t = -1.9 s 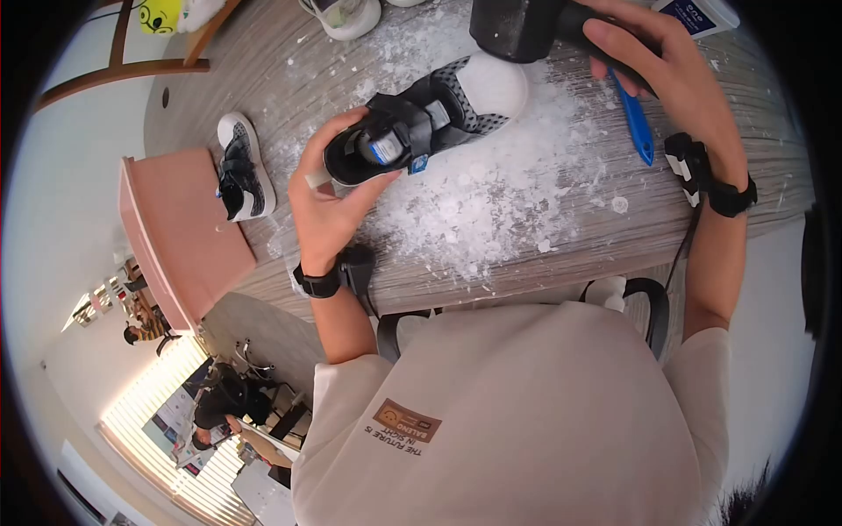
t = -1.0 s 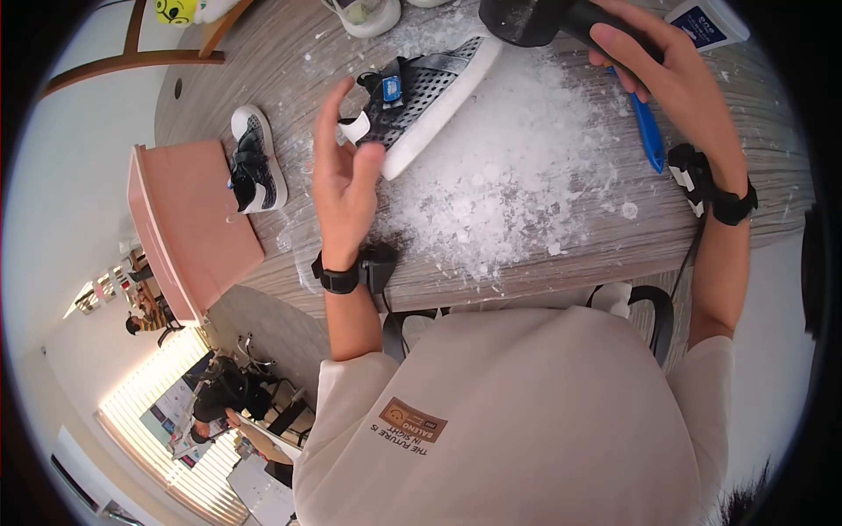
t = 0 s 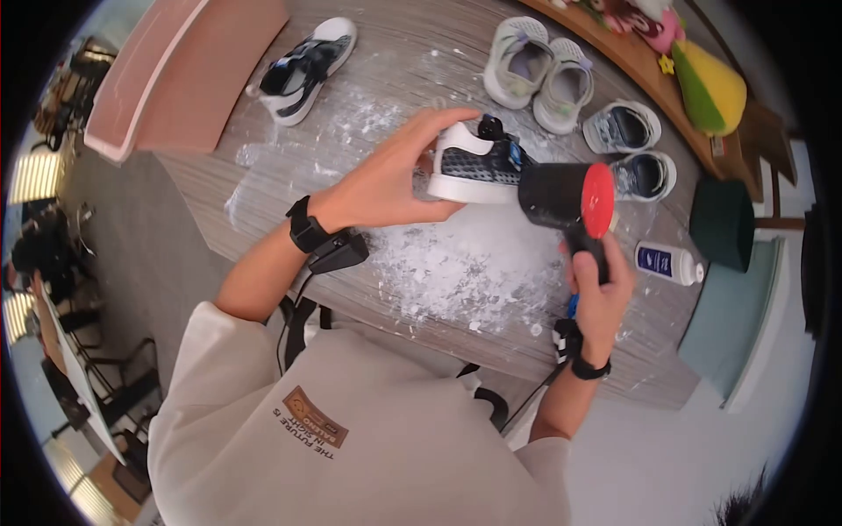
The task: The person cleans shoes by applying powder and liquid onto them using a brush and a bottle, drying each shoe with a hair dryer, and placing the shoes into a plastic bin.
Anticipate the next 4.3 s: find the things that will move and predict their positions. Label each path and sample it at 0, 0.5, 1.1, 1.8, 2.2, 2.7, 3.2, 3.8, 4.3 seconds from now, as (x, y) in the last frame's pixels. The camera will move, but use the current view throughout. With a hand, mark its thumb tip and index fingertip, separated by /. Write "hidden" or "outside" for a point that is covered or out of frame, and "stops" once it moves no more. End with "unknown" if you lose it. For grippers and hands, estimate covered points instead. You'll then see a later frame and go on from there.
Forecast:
black and red hair dryer: (570, 204) (552, 217) (520, 207) (571, 172) (561, 172) (543, 179) (505, 197) (561, 176) (596, 170)
black mesh strap sneaker: (480, 164) (452, 145) (439, 120) (465, 167) (456, 159) (446, 149) (445, 136) (450, 153) (467, 157)
left hand: (454, 205)/(475, 113) (440, 196)/(442, 83) (436, 201)/(461, 105) (443, 206)/(459, 104) (452, 196)/(459, 123) (438, 179)/(468, 99) (440, 180)/(473, 111) (440, 178)/(456, 126) (458, 223)/(502, 224)
right hand: (570, 253)/(581, 221) (541, 267)/(558, 231) (520, 253)/(549, 213) (586, 215)/(562, 192) (577, 212)/(557, 192) (534, 230)/(560, 195) (514, 235)/(538, 192) (563, 224)/(572, 194) (600, 215)/(598, 186)

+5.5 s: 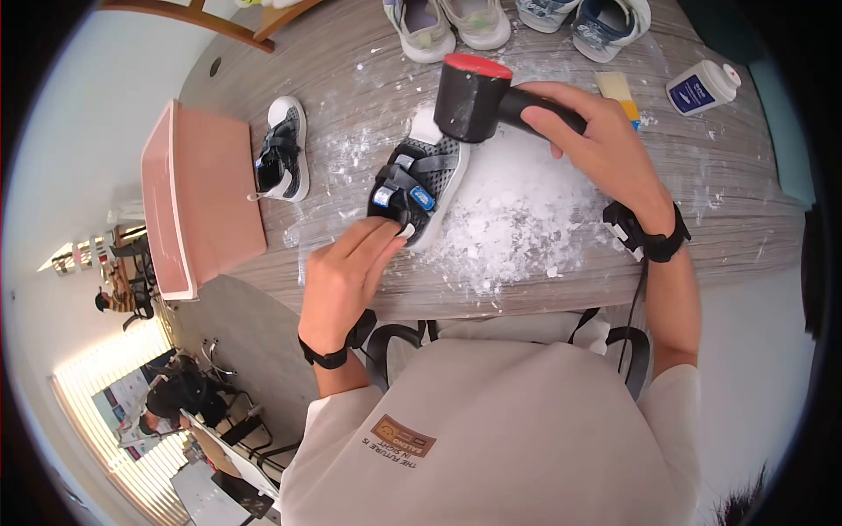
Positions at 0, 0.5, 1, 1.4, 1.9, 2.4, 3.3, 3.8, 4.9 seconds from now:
black and red hair dryer: (489, 101) (509, 82) (477, 154) (446, 142) (512, 167) (405, 139) (492, 166) (590, 169) (539, 174)
black mesh strap sneaker: (418, 181) (430, 166) (453, 229) (474, 227) (452, 234) (456, 236) (454, 220) (478, 207) (507, 240)
left hand: (397, 245)/(390, 231) (404, 240)/(396, 220) (398, 262)/(400, 245) (411, 248)/(412, 228) (406, 242)/(400, 224) (405, 241)/(402, 222) (408, 253)/(403, 244) (435, 253)/(433, 236) (460, 291)/(464, 271)
right hand: (526, 116)/(523, 98) (546, 104)/(548, 78) (518, 166)/(510, 132) (487, 158)/(481, 120) (554, 194)/(541, 145) (443, 146)/(435, 114) (543, 191)/(532, 144) (632, 205)/(628, 159) (583, 213)/(572, 164)

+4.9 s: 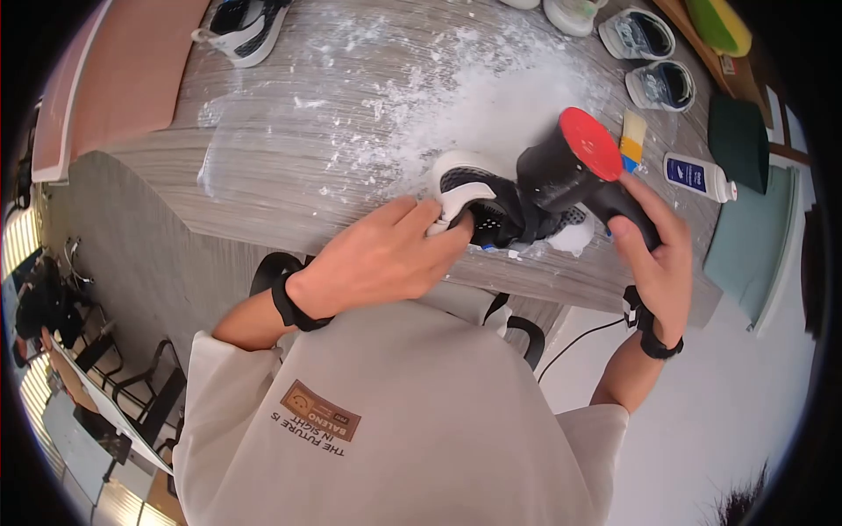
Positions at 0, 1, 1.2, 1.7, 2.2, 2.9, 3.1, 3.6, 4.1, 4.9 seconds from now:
black and red hair dryer: (579, 168) (595, 190) (635, 232) (598, 172) (453, 140) (588, 165) (608, 148) (603, 159) (600, 165) (626, 142)
black mesh strap sneaker: (507, 210) (509, 221) (512, 217) (492, 150) (484, 194) (502, 168) (513, 171) (514, 177) (513, 175) (527, 179)
left hand: (426, 245)/(443, 225) (425, 254)/(431, 239) (432, 246)/(452, 226) (444, 244)/(490, 227) (447, 257)/(483, 235) (455, 231)/(481, 214) (460, 225)/(479, 210) (461, 229)/(485, 213) (460, 229)/(487, 216) (470, 226)/(493, 217)
right hand: (608, 225)/(613, 180) (631, 237)/(630, 191) (661, 273)/(666, 235) (618, 240)/(639, 185) (528, 166)/(510, 111) (594, 223)/(617, 188) (610, 207)/(632, 173) (599, 214)/(628, 179) (594, 221)/(622, 186) (621, 193)/(643, 159)

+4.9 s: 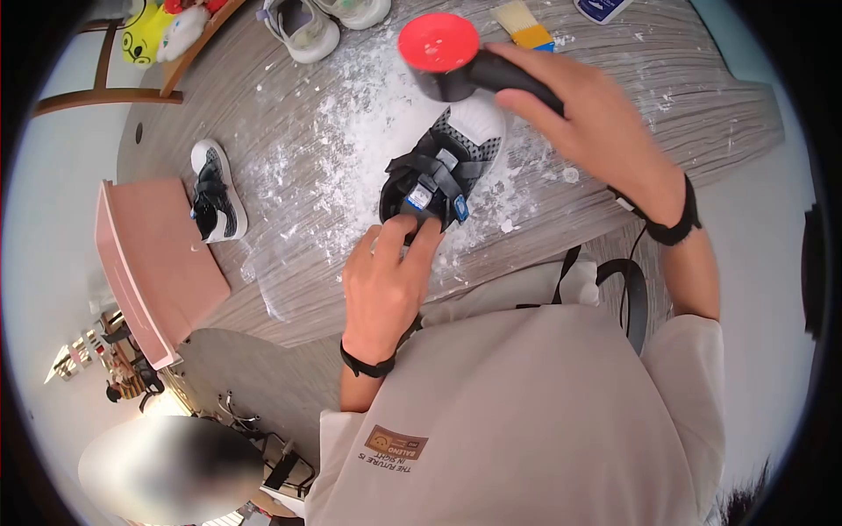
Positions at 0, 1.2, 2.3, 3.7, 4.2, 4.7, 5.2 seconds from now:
black and red hair dryer: (458, 62) (372, 196) (562, 78) (437, 281) (425, 288) (420, 228) (532, 131)
black mesh strap sneaker: (441, 168) (453, 229) (454, 185) (408, 167) (386, 175) (359, 190) (390, 183)
left hand: (428, 242)/(431, 224) (440, 282)/(447, 261) (427, 265)/(433, 238) (385, 241)/(385, 219) (340, 244)/(367, 197) (355, 242)/(372, 219) (336, 237)/(343, 219)
right hand: (508, 103)/(494, 51) (430, 187)/(399, 159) (609, 101)/(587, 77) (495, 299)/(463, 261) (493, 305)/(468, 269) (486, 258)/(458, 197) (553, 186)/(558, 135)

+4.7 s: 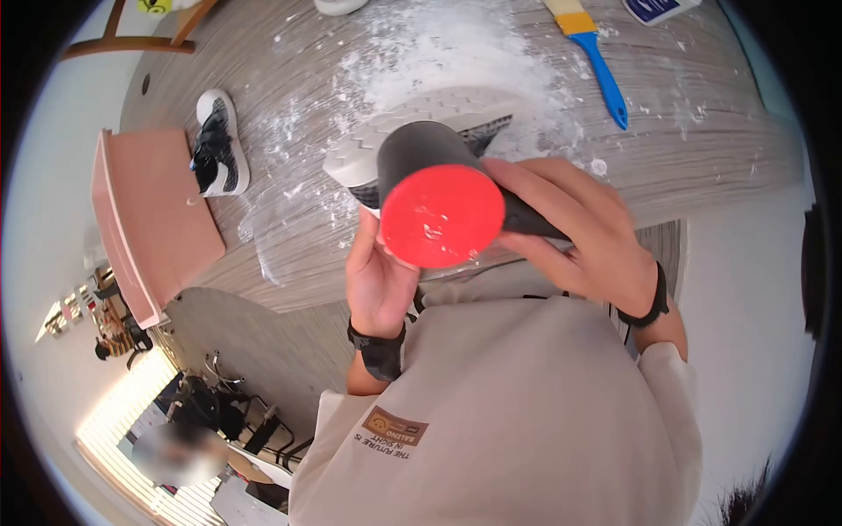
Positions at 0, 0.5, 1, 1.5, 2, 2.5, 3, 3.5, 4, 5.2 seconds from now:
black and red hair dryer: (445, 197) (570, 115) (509, 134) (595, 104) (508, 86) (541, 85) (547, 69) (515, 82) (683, 87) hidden
black mesh strap sneaker: (375, 151) (412, 147) (386, 151) (432, 171) (465, 163) (465, 157) (488, 179) (494, 192) (467, 163) (241, 120)
left hand: (365, 206)/(386, 184) (345, 199)/(354, 181) (342, 197)/(352, 178) (346, 196)/(359, 173) (443, 245)/(427, 237) (445, 248)/(436, 234) (447, 274)/(450, 261) (465, 277)/(472, 255) (460, 250)/(464, 229) (259, 158)/(242, 152)
right hand: (510, 239)/(493, 168) (585, 175)/(596, 123) (538, 197)/(543, 129) (613, 173)/(621, 119) (553, 141)/(544, 79) (582, 148)/(578, 89) (601, 138)/(593, 72) (578, 144)/(562, 69) (706, 148)/(711, 106) unknown

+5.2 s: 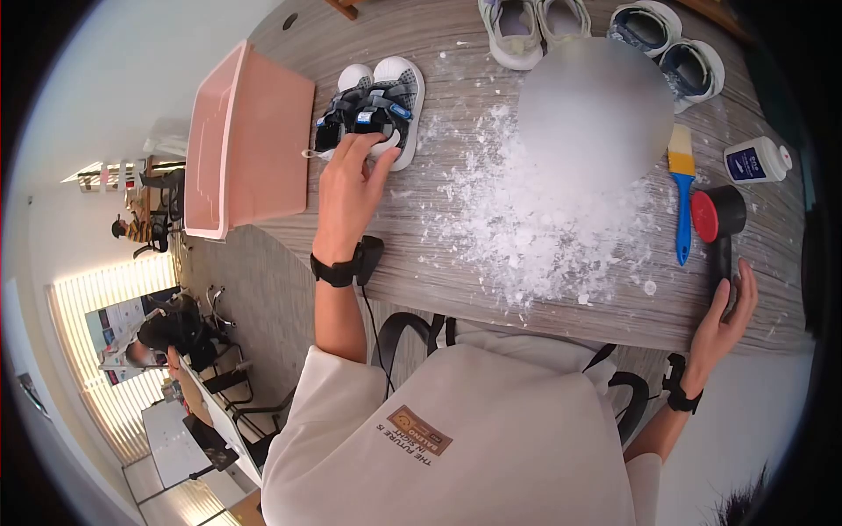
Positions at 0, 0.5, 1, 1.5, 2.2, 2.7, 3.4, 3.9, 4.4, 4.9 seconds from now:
black mesh strap sneaker: (389, 110) (392, 109) (383, 111) (305, 119) (201, 209) (210, 205) stops
black mesh strap sneaker: (342, 112) (344, 108) (340, 109) (285, 117) (226, 164) (203, 206) stops
white sneaker with blue lining: (643, 26) (643, 26) (643, 26) (643, 26) (643, 26) (643, 26) (643, 26) (661, 25) (572, 89) (501, 190)
white sneaker with blue lining: (692, 72) (692, 72) (692, 72) (692, 72) (692, 72) (692, 72) (692, 72) (712, 83) (665, 153) (570, 222)
left hand: (394, 153)/(381, 139) (395, 152)/(377, 131) (379, 164)/(355, 137) (320, 183)/(298, 153) (192, 176)/(188, 198) (193, 183)/(196, 179) (646, 97)/(663, 59) (675, 99)/(670, 65) (617, 241)/(615, 180) (512, 292)/(528, 245)

